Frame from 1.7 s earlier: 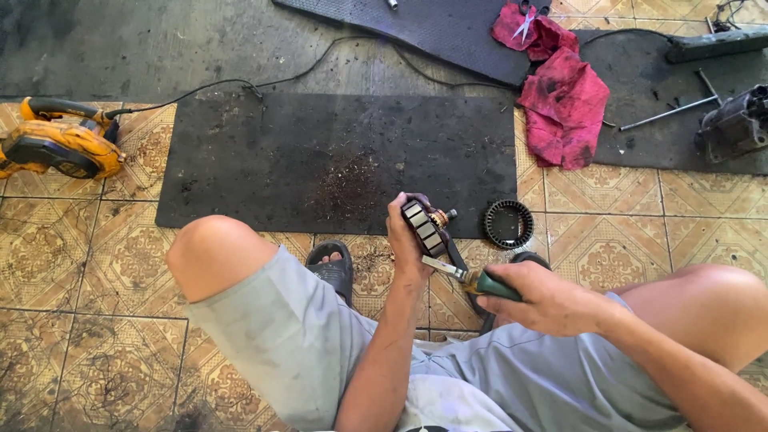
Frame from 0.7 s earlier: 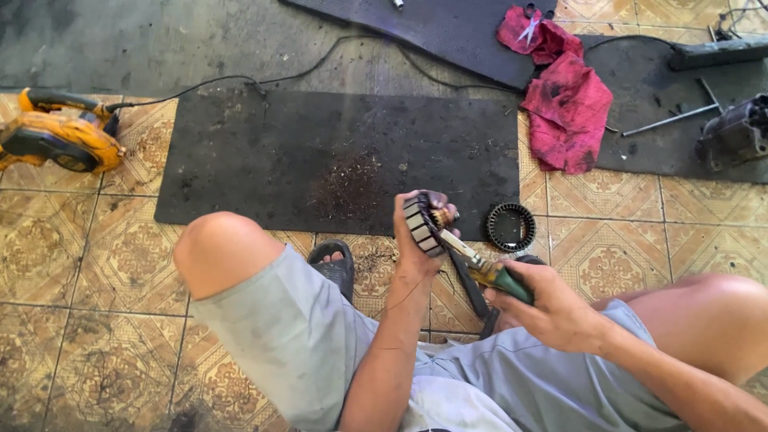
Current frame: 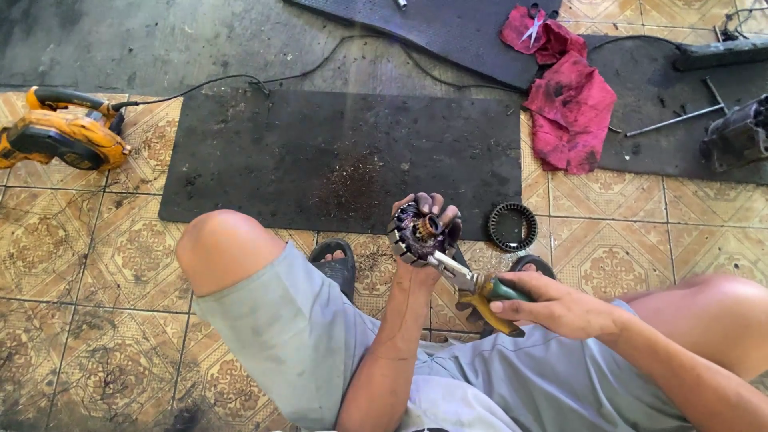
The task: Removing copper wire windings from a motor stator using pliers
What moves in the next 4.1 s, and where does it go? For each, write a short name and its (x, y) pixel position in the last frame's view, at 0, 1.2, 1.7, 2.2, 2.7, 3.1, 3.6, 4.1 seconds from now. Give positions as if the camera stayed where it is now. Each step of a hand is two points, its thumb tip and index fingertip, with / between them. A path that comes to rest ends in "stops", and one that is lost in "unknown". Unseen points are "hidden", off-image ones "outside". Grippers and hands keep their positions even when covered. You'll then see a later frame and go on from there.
round motor armature with copper windings: (416, 233) (432, 233) (429, 231) (419, 239) (424, 241) (429, 244) (446, 234) (396, 216)
pliers with yellow and green handles: (475, 288) (480, 279) (476, 286) (473, 301) (476, 302) (476, 298) (470, 337) (488, 331)
left hand: (410, 197)/(426, 212) (416, 202)/(441, 211) (408, 200)/(430, 211) (404, 202)/(425, 217) (410, 205)/(432, 222) (417, 206)/(437, 229) (428, 200)/(446, 215) (384, 193)/(401, 198)
right hand: (494, 312)/(485, 292) (490, 303)/(502, 287) (489, 314)/(496, 298) (486, 326)/(482, 321) (492, 324)/(500, 326) (497, 318)/(492, 313) (483, 360)/(495, 354) (511, 353)/(525, 348)

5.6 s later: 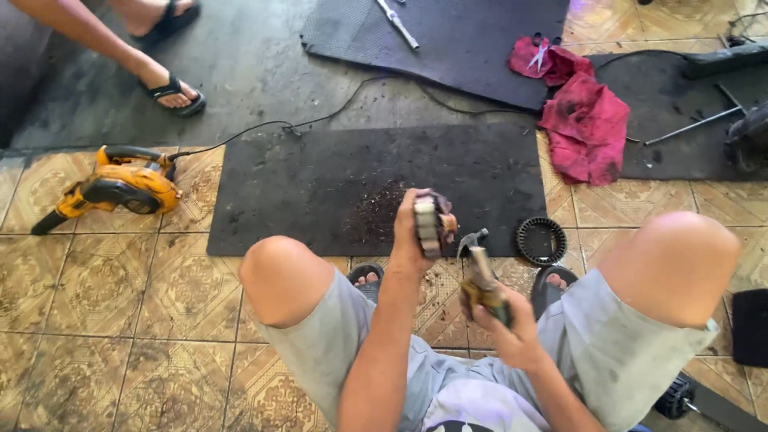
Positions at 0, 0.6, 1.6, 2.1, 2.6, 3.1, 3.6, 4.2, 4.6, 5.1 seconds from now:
round motor armature with copper windings: (431, 226) (430, 225) (452, 242) (429, 225) (434, 238) (441, 243) (441, 245) (448, 251) (412, 225) (421, 232)
pliers with yellow and green handles: (485, 286) (458, 310) (466, 294) (441, 361) (494, 332) (469, 309) (471, 310) (463, 318) (465, 356) (479, 324)
left hand: (428, 189)/(435, 203) (414, 188)/(430, 204) (447, 204)/(458, 220) (419, 192)/(432, 204) (423, 195)/(444, 218) (434, 204)/(451, 222) (435, 206)/(452, 221) (437, 210)/(456, 226) (400, 191)/(413, 203) (420, 194)/(426, 206)
right hand: (476, 308)/(468, 302) (462, 333)/(460, 333) (475, 318)/(455, 305) (443, 381)/(457, 374) (519, 352)/(478, 330) (494, 349)/(493, 330) (489, 330)/(465, 315) (464, 340)/(464, 339) (462, 377)/(472, 372) (492, 346)/(471, 340)

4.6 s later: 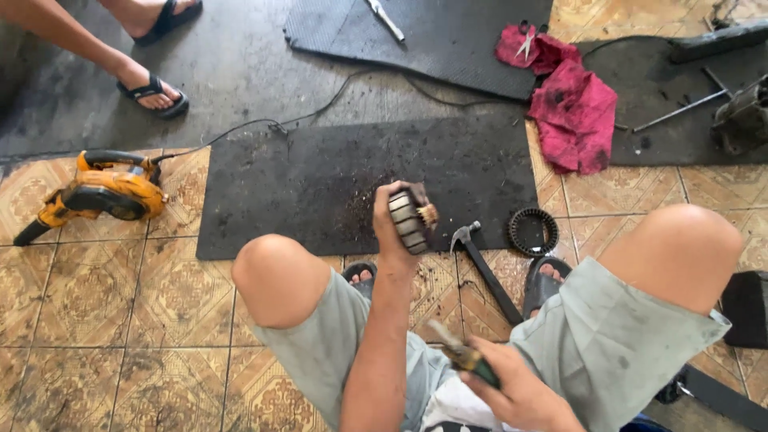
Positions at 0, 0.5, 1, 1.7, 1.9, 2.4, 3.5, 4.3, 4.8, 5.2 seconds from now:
round motor armature with copper windings: (409, 220) (419, 227) (431, 235) (451, 237) (455, 234) (438, 244) (440, 247) (438, 248) (442, 252) (425, 230)
pliers with yellow and green handles: (462, 353) (477, 320) (454, 309) (495, 301) (482, 299) (476, 305) (472, 317) (467, 315) (471, 314) (455, 351)
left hand: (398, 185)/(411, 196) (418, 187)/(424, 200) (431, 192)/(441, 211) (450, 197)/(466, 216) (440, 195)/(454, 210) (426, 202)/(446, 218) (430, 206)/(449, 225) (429, 207)/(448, 226) (431, 211)/(452, 225) (410, 192)/(426, 205)
right hand: (459, 375)/(469, 369) (489, 343)/(468, 336) (470, 324)/(461, 326) (502, 329)/(474, 306) (476, 329)/(468, 320) (494, 330)/(460, 311) (494, 337)/(440, 317) (485, 333)/(452, 310) (480, 338)/(480, 347) (453, 375)/(459, 336)

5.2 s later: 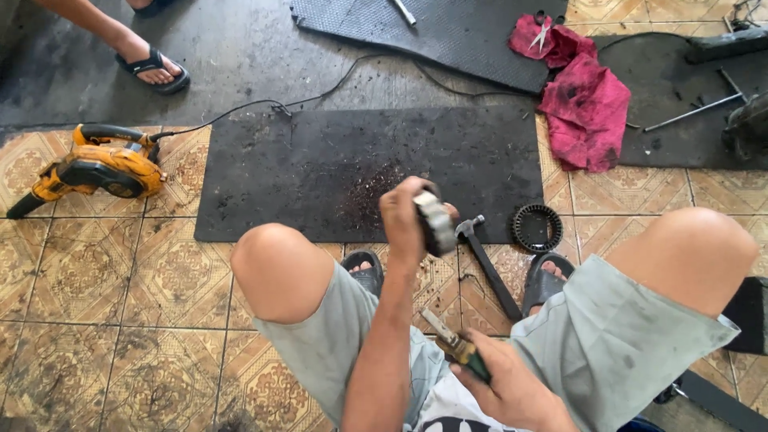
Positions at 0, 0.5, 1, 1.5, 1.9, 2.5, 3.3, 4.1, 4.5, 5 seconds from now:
round motor armature with copper windings: (434, 222) (409, 217) (433, 232) (437, 232) (453, 235) (408, 216) (437, 223) (447, 216) (420, 212) (439, 219)
pliers with yellow and green handles: (457, 346) (481, 317) (456, 308) (456, 303) (474, 303) (466, 324) (452, 295) (445, 353) (475, 308) (451, 292)
left hand: (421, 182)/(437, 196) (411, 178)/(421, 197) (441, 189)/(449, 210) (444, 187)/(453, 209) (451, 196)/(464, 216) (403, 180)/(416, 192) (425, 183)/(445, 201) (425, 182)/(438, 202) (415, 179)/(427, 184) (428, 183)/(447, 197)
right hand: (454, 369)/(461, 331) (496, 339)/(482, 321) (474, 328)/(463, 331) (474, 326)/(465, 328) (485, 329)/(463, 337) (476, 344)/(468, 346) (454, 316)/(471, 329) (444, 379)/(459, 365) (482, 334)/(482, 343) (469, 308)/(466, 311)

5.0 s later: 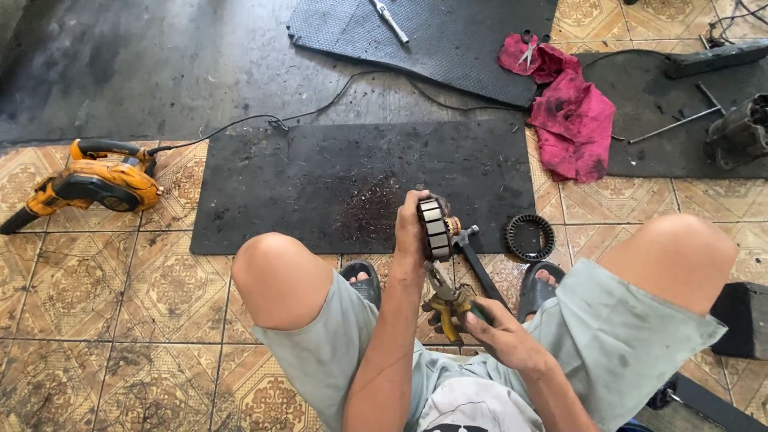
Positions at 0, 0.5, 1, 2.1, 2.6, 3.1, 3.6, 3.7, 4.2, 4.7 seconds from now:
round motor armature with copper windings: (436, 228) (433, 228) (438, 233) (426, 237) (419, 237) (422, 236) (422, 233) (421, 236) (421, 242) (421, 243)
pliers with yellow and green handles: (449, 300) (468, 303) (470, 295) (464, 296) (459, 312) (452, 313) (449, 310) (449, 314) stops
left hand: (425, 192)/(443, 206) (423, 193)/(434, 203) (421, 204)/(438, 211) (413, 209)/(435, 213) (424, 207)/(431, 217) (418, 201)/(432, 217) (406, 201)/(425, 208) (409, 206)/(428, 211) (437, 207)/(437, 225) (429, 203)/(437, 225)
right hand: (467, 315)/(464, 318) (463, 324)/(456, 315) (482, 318)/(454, 305) (453, 316)/(466, 301) (475, 328)/(482, 346) (477, 324)/(457, 323) (440, 335)/(447, 314) (443, 335)/(460, 334) (471, 334)/(464, 346) (479, 329)/(450, 318)

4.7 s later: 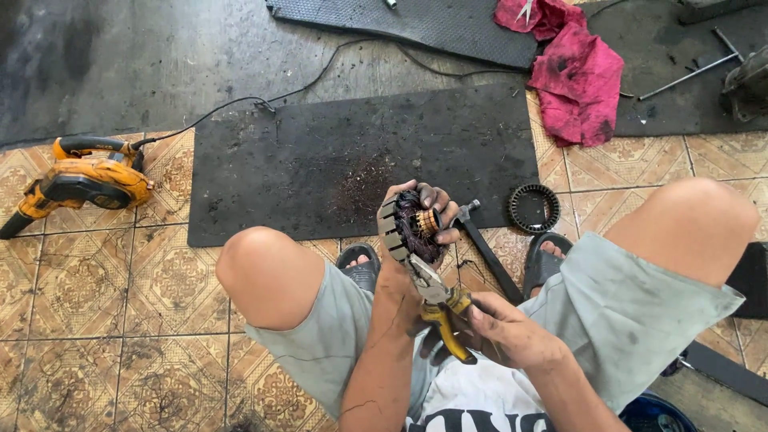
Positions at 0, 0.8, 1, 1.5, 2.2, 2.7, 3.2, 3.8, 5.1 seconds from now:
round motor armature with copper windings: (409, 227) (399, 218) (404, 222) (425, 219) (427, 221) (429, 206) (418, 216) (406, 253) (407, 231)
pliers with yellow and green handles: (443, 302) (454, 285) (452, 296) (460, 288) (458, 281) (474, 265) (450, 295) (459, 357) (461, 318)
left hand: (415, 183)/(425, 207) (368, 187)/(398, 194) (391, 182)/(411, 194) (413, 180)/(436, 195) (438, 203)/(446, 204) (405, 175)/(427, 186) (413, 184)/(431, 197) (428, 195)/(425, 232) (376, 189)/(414, 200)
right hand: (474, 313)/(444, 302) (448, 310)/(465, 303) (459, 319)/(465, 330) (492, 298)/(437, 302) (491, 285)/(473, 325) (499, 273)/(481, 297) (465, 319)/(469, 337) (494, 376)/(466, 350) (488, 330)/(438, 324)

